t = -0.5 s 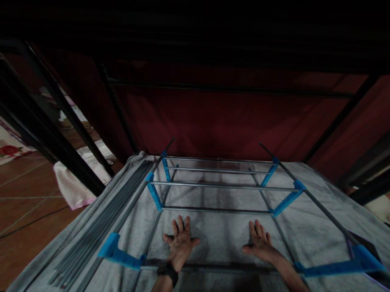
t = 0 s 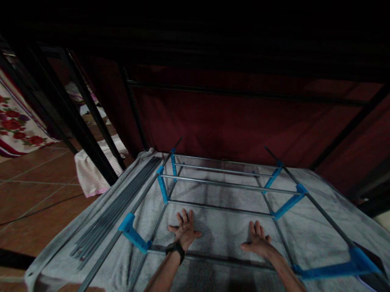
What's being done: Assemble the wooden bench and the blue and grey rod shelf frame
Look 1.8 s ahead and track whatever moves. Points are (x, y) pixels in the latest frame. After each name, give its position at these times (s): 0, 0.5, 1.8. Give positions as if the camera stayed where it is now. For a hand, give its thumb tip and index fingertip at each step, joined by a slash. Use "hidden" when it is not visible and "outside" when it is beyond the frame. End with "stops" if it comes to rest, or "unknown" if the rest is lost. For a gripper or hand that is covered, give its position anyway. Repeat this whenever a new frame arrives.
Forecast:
left hand: (198, 234)/(191, 212) (198, 229)/(195, 212) (200, 225)/(201, 226)
right hand: (245, 247)/(252, 224) (242, 226)/(239, 225) (236, 225)/(231, 217)

